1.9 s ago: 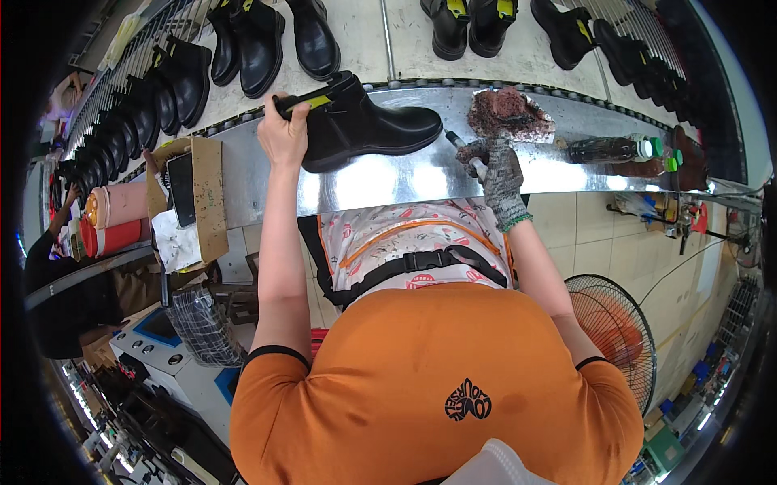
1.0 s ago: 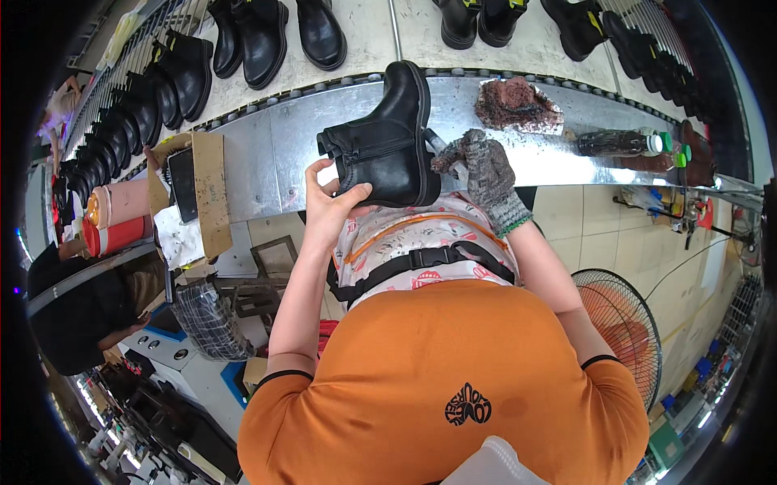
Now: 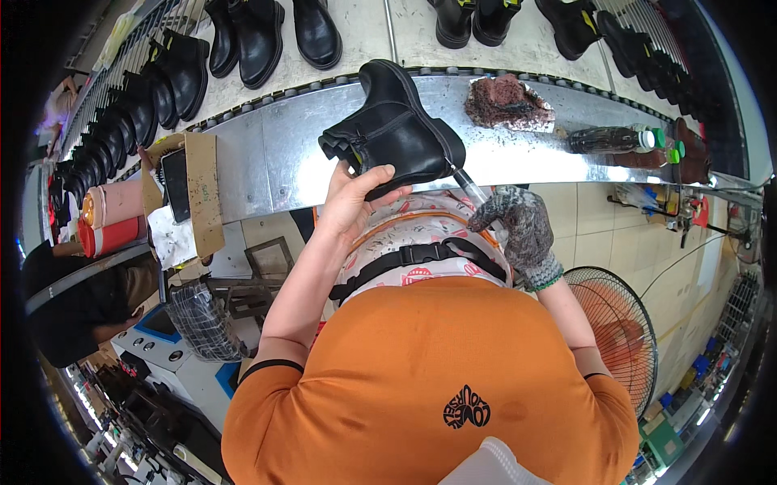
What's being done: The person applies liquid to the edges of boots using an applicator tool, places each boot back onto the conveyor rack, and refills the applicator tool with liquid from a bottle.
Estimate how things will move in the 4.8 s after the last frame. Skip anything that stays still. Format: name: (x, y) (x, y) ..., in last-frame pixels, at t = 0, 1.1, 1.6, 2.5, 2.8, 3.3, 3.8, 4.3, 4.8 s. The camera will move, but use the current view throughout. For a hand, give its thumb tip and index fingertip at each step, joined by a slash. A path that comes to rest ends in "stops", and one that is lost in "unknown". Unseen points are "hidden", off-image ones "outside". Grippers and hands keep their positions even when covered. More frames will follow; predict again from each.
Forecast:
black ankle boot: (392, 133) (384, 105) outside (408, 1) stops
syringe applicator barrel: (467, 184) (517, 164) (488, 150) (484, 145) (484, 145) (515, 154) (502, 142) (440, 156) (470, 214)
syringe plunger: (487, 207) hidden hidden hidden hidden hidden hidden hidden (500, 224)
stained reddish-brown sponge pad: (505, 103) (505, 103) (505, 103) (505, 103) (505, 103) (505, 103) (501, 103) (423, 118) (408, 112)
left hand: (393, 169)/(371, 152) (363, 122)/(373, 120) outside outside outside (576, 422)/(557, 401) (481, 119)/(476, 77) (388, 137)/(386, 97) (451, 221)/(445, 198)
right hand: (489, 211)/(480, 221) (515, 182)/(524, 164) (498, 157)/(494, 146) (476, 163)/(490, 147) (476, 163)/(488, 146) (500, 167)/(523, 153) (494, 157)/(510, 138) (445, 183)/(466, 150) (493, 245)/(499, 153)

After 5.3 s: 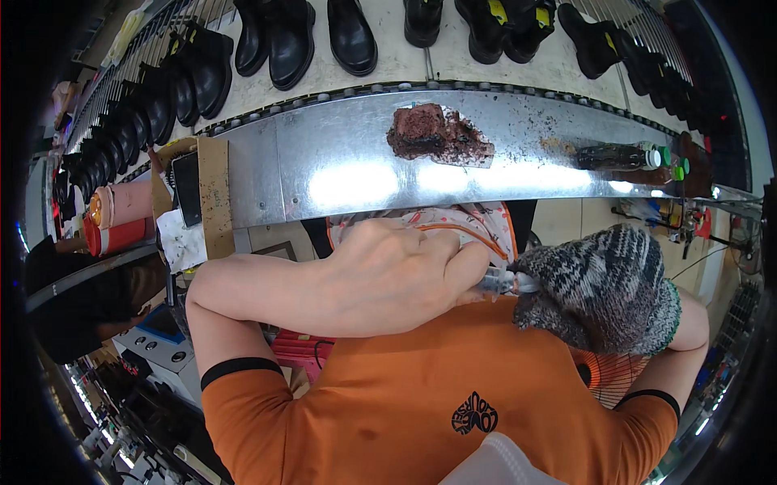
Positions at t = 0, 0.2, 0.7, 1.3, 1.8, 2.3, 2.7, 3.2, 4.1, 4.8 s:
syringe applicator barrel: (488, 280) (485, 285) (379, 163) (397, 128) (422, 142) (419, 142) (416, 158) (382, 153) (417, 129) (413, 124)
syringe plunger: (522, 283) (522, 288) (564, 195) (468, 150) hidden hidden hidden (468, 172) stops
plastic bottle of black liquid: (616, 156) (616, 156) (616, 156) (616, 156) (616, 156) (616, 156) (616, 156) (616, 156) (537, 165) (513, 131)
white bottle cap: (653, 158) (653, 158) (653, 158) (653, 158) (653, 158) (653, 158) (653, 158) (653, 158) (555, 104) hidden
left hand: (464, 290)/(453, 255) (462, 300)/(448, 260) (391, 187)/(369, 167) (401, 137)/(402, 122) (415, 141)/(436, 122) (418, 146)/(431, 124) (426, 161)/(439, 142) (404, 147)/(407, 130) (463, 130)/(472, 98) (428, 130)/(432, 108)
right hand: (535, 304)/(530, 262) (540, 311)/(528, 267) (578, 235)/(576, 200) (468, 175)/(473, 149) (443, 156)/(441, 142) (459, 159)/(460, 128) (457, 175)/(449, 147) (598, 184)/(613, 187) (530, 178)/(524, 121) (508, 158)/(517, 100)

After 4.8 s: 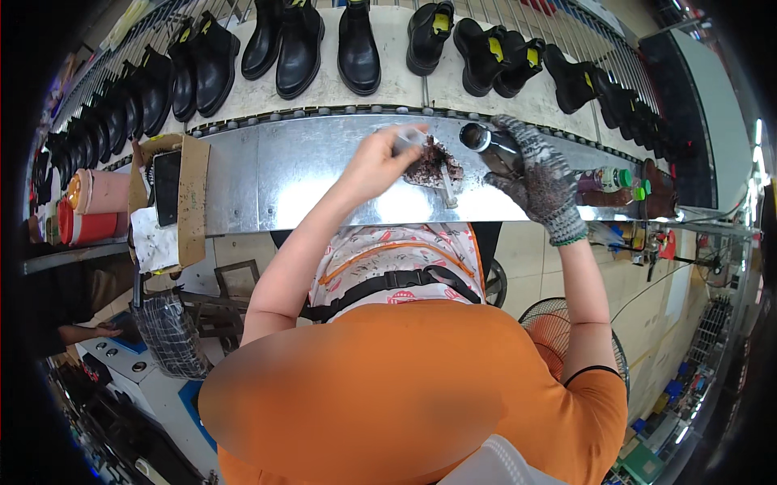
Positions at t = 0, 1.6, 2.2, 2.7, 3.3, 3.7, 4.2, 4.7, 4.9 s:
syringe applicator barrel: (407, 142) (455, 166) (456, 161) (456, 161) (456, 162) (453, 161) (447, 158) (422, 133) (373, 114)
plastic bottle of black liquid: (500, 152) (514, 133) (507, 131) (509, 130) (509, 131) (508, 138) (500, 163) (491, 194) (455, 187)
white bottle cap: hidden (460, 189) (457, 184) (456, 188) (455, 190) (449, 190) (435, 159) (417, 124) (410, 110)
left hand: (421, 148)/(425, 128) (471, 186)/(471, 177) (472, 182)/(471, 173) (474, 184)/(473, 176) (477, 185)/(470, 176) (474, 182)/(473, 172) (467, 181)/(453, 169) (447, 153)/(453, 147) (419, 116)/(424, 96)
right hand: (492, 177)/(504, 125) (549, 111)/(508, 89) (529, 118)/(507, 87) (537, 109)/(516, 76) (540, 119)/(513, 83) (527, 142)/(504, 90) (526, 208)/(502, 129) (526, 169)/(475, 164) (470, 186)/(442, 153)

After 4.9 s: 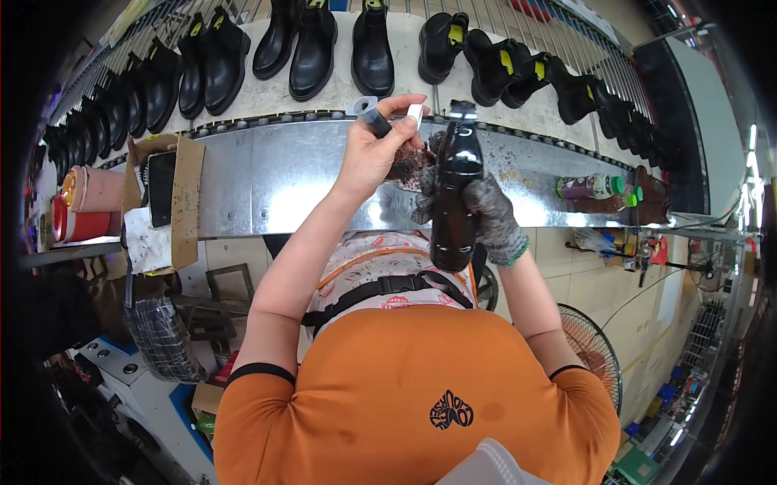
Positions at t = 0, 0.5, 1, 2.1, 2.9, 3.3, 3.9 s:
syringe applicator barrel: (373, 119) (387, 116) (387, 124) (318, 150) (374, 143) (420, 154) (453, 174)
syringe plunger: (442, 202) (442, 202) (442, 202) (442, 202) (447, 192) (496, 165) (490, 179)
plastic bottle of black liquid: (456, 192) (470, 170) (502, 175) (573, 177) stops
white bottle cap: (415, 115) (446, 124) (459, 140) (605, 170) stops
left hand: (418, 122)/(424, 103) (424, 131)/(430, 117) (424, 145)/(432, 131) (348, 144)/(354, 134) (402, 145)/(387, 171) (433, 161)/(413, 164) (443, 178)/(436, 175)
right hand: (468, 191)/(440, 160) (426, 203)/(447, 151) (443, 220)/(456, 159) (560, 166)/(585, 178) (449, 206)/(452, 182) (491, 182)/(497, 152) (499, 194)/(499, 174)

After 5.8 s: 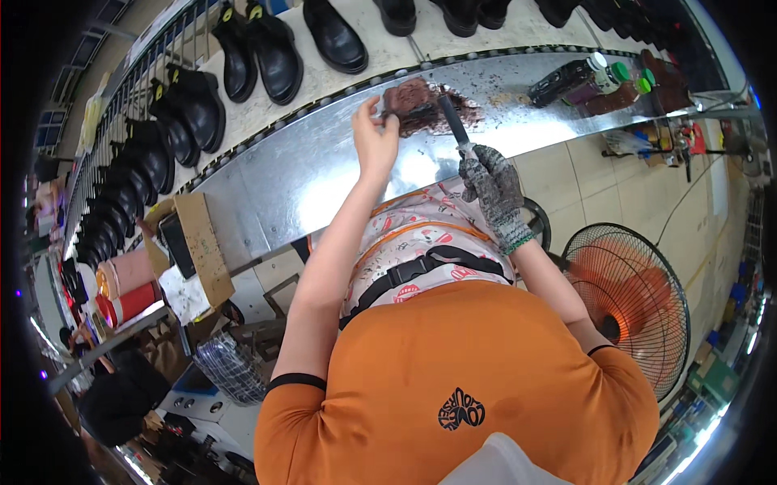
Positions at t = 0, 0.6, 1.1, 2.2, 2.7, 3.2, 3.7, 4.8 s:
black ankle boot: (335, 35) (335, 35) (335, 35) (315, 45) (296, 143) (297, 166) stops
syringe applicator barrel: (453, 120) (457, 118) (470, 125) (437, 152) (441, 145) (444, 132) (421, 127) (471, 151)
syringe plunger: (467, 153) (473, 154) hidden hidden hidden hidden (452, 161) hidden
left hand: (401, 121)/(386, 98) (461, 115)/(460, 119) (437, 110)/(430, 97) (331, 38)/(306, 32) (306, 159)/(289, 135) (416, 147)/(412, 129) (425, 125)/(433, 129) unknown
right hand: (469, 160)/(465, 159) (462, 184)/(460, 174) (470, 154)/(458, 144) (438, 161)/(441, 163) (438, 168)/(447, 155) (447, 168)/(463, 135) (453, 185)/(455, 164) (461, 177)/(469, 162)

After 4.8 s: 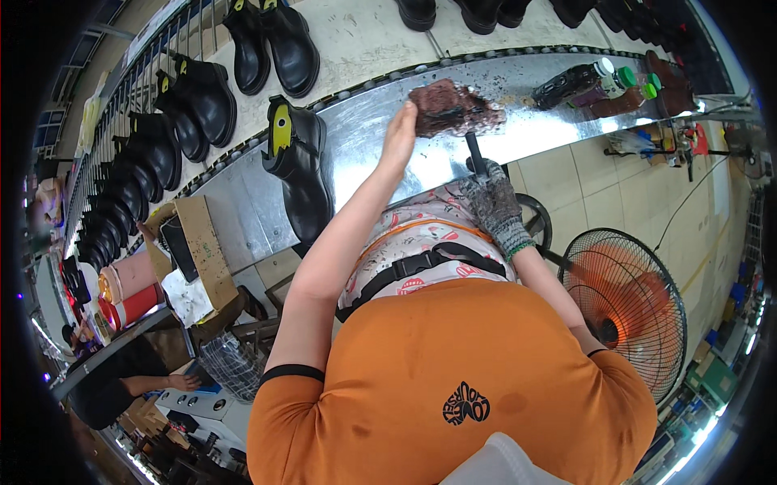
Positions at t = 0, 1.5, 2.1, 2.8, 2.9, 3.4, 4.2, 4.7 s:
black ankle boot: (299, 166) (305, 168) (322, 165) (325, 167) (325, 167) (324, 165) (297, 165) (293, 165)
syringe applicator barrel: (475, 153) (469, 157) (478, 148) (380, 130) (376, 132) (371, 131) (335, 143) (334, 162)
syringe plunger: hidden hidden hidden (455, 183) (452, 182) (439, 172) (386, 174) (383, 184)
right hand: (464, 179)/(473, 164) (476, 181)/(489, 144) (487, 179)/(487, 163) (456, 179)/(407, 154) (450, 180)/(402, 155) (424, 199)/(402, 156) (374, 199)/(354, 166) (373, 204)/(353, 179)

